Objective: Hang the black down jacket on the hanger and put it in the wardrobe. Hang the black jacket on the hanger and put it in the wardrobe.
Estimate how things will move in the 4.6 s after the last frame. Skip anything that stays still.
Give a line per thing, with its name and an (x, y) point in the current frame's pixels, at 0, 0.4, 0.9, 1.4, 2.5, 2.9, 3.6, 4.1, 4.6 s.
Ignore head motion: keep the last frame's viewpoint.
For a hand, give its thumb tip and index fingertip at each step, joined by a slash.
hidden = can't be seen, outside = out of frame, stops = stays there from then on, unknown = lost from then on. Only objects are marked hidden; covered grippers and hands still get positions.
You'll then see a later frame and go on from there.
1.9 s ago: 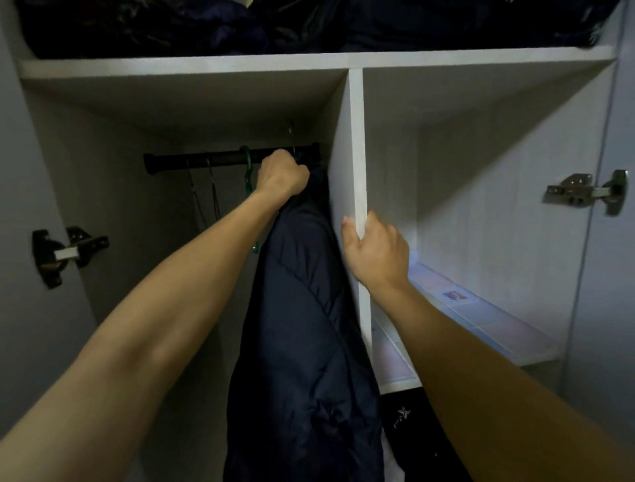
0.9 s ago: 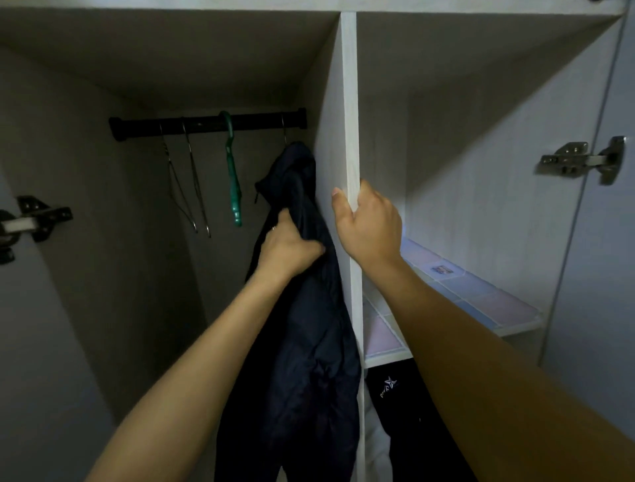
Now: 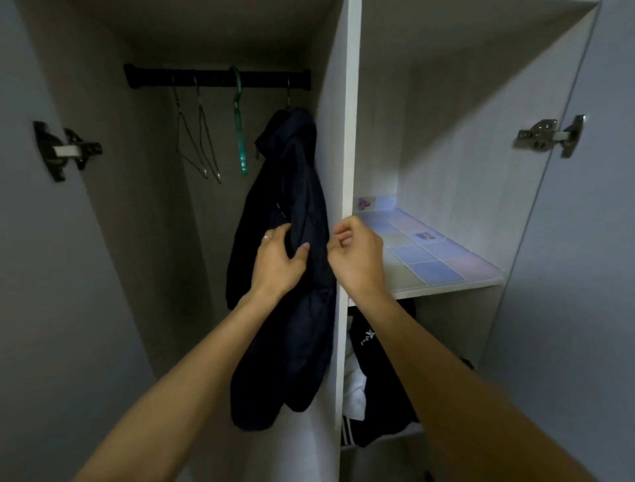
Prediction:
green plastic hanger: (240, 129) (240, 129) (239, 127) (242, 169) hidden hidden hidden hidden hidden
left hand: (305, 243)/(287, 223) (251, 146)/(244, 138) (229, 128)/(231, 136) (284, 169)/(282, 175) unknown
right hand: (336, 240)/(334, 233) (304, 190)/(297, 195) (314, 176)/(308, 182) (334, 203)/(322, 206) unknown

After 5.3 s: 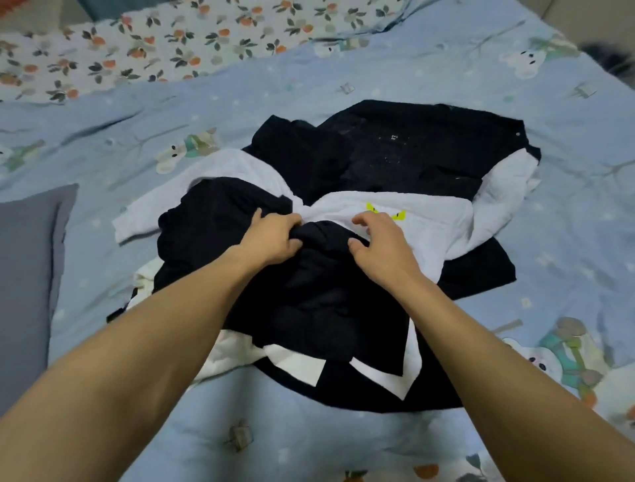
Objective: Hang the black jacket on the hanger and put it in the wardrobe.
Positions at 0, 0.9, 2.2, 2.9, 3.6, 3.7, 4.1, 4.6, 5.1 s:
black zip jacket: hidden hidden hidden hidden hidden hidden hidden (237, 241) (257, 251)
black sweater: (308, 288) (332, 320) (332, 320) (332, 320) hidden hidden hidden hidden hidden
white sweatshirt: (407, 224) (357, 269) (460, 291) stops
black jeans with label patch: (303, 159) (303, 159) (299, 261) (314, 317) (350, 367) (347, 363) (350, 359) (347, 391) (347, 391)
black top with white lettering: hidden hidden hidden hidden (165, 319) (165, 319) (216, 289) (167, 375) (167, 375)
left hand: (297, 240)/(293, 237) (344, 229)/(348, 177) (263, 302)/(272, 316) (243, 253)/(215, 222) (214, 372)/(218, 375) (200, 350)/(206, 352) (241, 264)/(237, 215) (223, 263)/(222, 266) (249, 244)/(244, 241)
right hand: (350, 239)/(354, 219) (378, 235)/(386, 196) (340, 271)/(347, 263) (259, 262)/(254, 223) (236, 308)/(229, 258) (246, 319)/(244, 263) (255, 298)/(261, 275) (258, 253)/(260, 229) (271, 246)/(280, 262)

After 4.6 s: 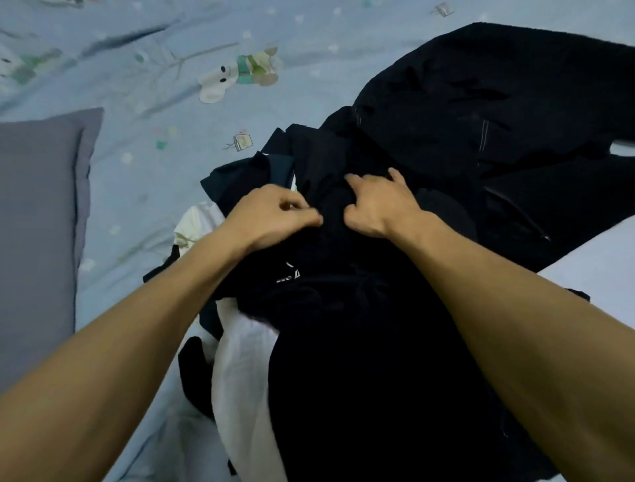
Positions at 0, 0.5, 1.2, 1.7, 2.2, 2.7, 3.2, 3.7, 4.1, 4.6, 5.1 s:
black zip jacket: (332, 189) (347, 207) (330, 207) (328, 218) (326, 208) (325, 221) (323, 240) (306, 341) hidden hidden hidden
left hand: (324, 216)/(317, 221) (334, 197)/(328, 192) (318, 239)/(301, 247) (288, 199)/(261, 168) (272, 178)/(262, 202) (276, 192)/(278, 183) (253, 249)/(265, 238) (177, 441)/(203, 441) unknown
right hand: (353, 208)/(350, 178) (373, 200)/(376, 223) (342, 214)/(348, 201) (354, 234)/(357, 235) (350, 163)/(355, 155) (351, 178)/(350, 167) (357, 231)/(369, 220) (403, 421)/(410, 427) unknown

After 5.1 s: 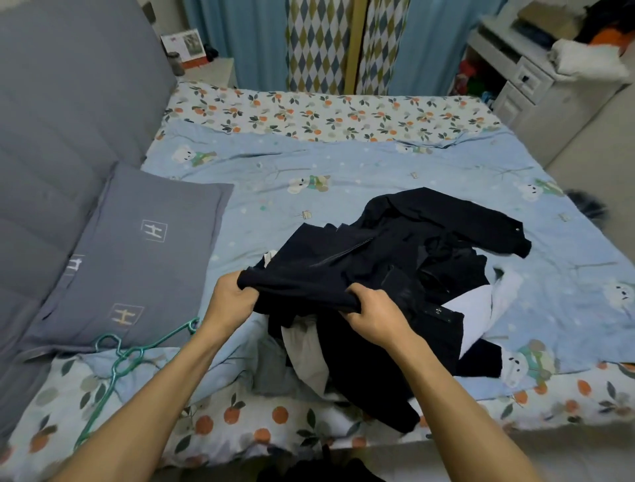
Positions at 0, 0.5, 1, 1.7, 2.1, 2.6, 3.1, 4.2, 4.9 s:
black zip jacket: (308, 283) (274, 300) (244, 301) (163, 243) (34, 257) (138, 311) (227, 320) (412, 254) (375, 310)
left hand: (250, 289)/(253, 295) (254, 320)/(249, 287) (190, 279)/(193, 288) (49, 119)/(44, 144) outside (114, 283)/(107, 282) (212, 343)/(219, 340) (329, 73)/(255, 8) (203, 121)/(203, 107)
right hand: (345, 310)/(344, 299) (320, 294)/(312, 298) (291, 303)/(276, 303) (195, 201)/(173, 191) (88, 159)/(64, 153) (154, 223)/(153, 221) (281, 253)/(284, 251) (541, 52)/(558, 48) (522, 87)/(525, 59)

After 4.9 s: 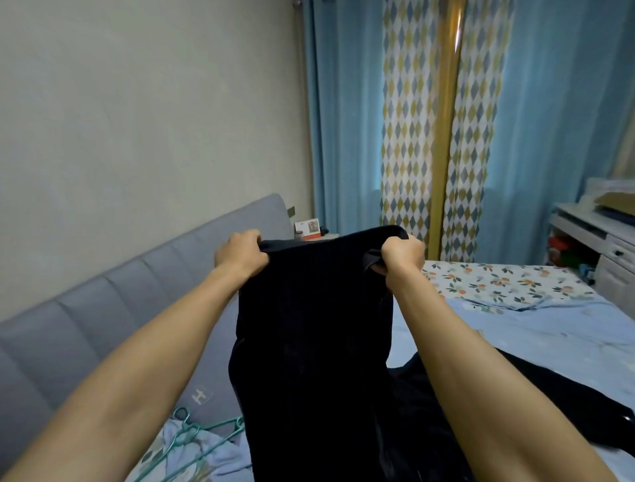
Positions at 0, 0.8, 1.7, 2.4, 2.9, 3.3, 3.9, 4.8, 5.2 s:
black zip jacket: (316, 358) (324, 401) (345, 477) outside outside (329, 480) (335, 463) (323, 381) (330, 372)
left hand: (255, 255)/(257, 251) (288, 293)/(280, 295) (316, 373)/(327, 388) (339, 434)/(334, 440) (337, 412)/(329, 427) (346, 403)/(337, 415) (332, 422)/(330, 416) (299, 289)/(294, 293) (279, 284)/(287, 287)
right hand: (395, 249)/(386, 238) (349, 297)/(371, 318) (408, 411)/(402, 407) outside/(370, 437) (341, 454)/(349, 436) (325, 446)/(345, 426) (365, 400)/(372, 411) (364, 294)/(372, 301) (379, 291)/(375, 287)

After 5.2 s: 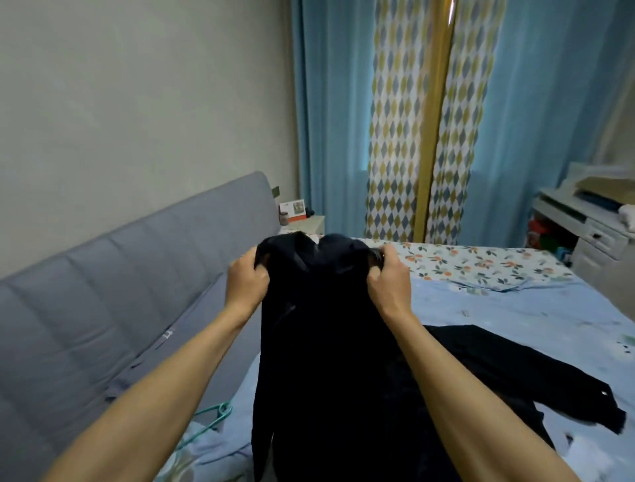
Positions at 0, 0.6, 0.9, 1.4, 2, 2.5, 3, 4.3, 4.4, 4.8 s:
green plastic hanger: (203, 422) (203, 422) (203, 422) (203, 422) (203, 422) (203, 422) (203, 422) (203, 422) (203, 422) (176, 358)
black zip jacket: (322, 358) (301, 366) (297, 388) (319, 417) outside outside outside (313, 478) stops
left hand: (265, 262)/(274, 266) (265, 258)/(252, 276) (238, 283)/(226, 293) (281, 320)/(284, 316) (291, 419)/(283, 401) outside outside (247, 420)/(252, 423) (237, 424)/(242, 425) (204, 421)/(206, 412)
right hand: (377, 270)/(373, 265) (382, 286)/(375, 289) (383, 297)/(371, 291) (397, 344)/(402, 358) (564, 454)/outside outside outside (329, 391)/(328, 390) (315, 394)/(314, 394) (260, 400)/(259, 403)

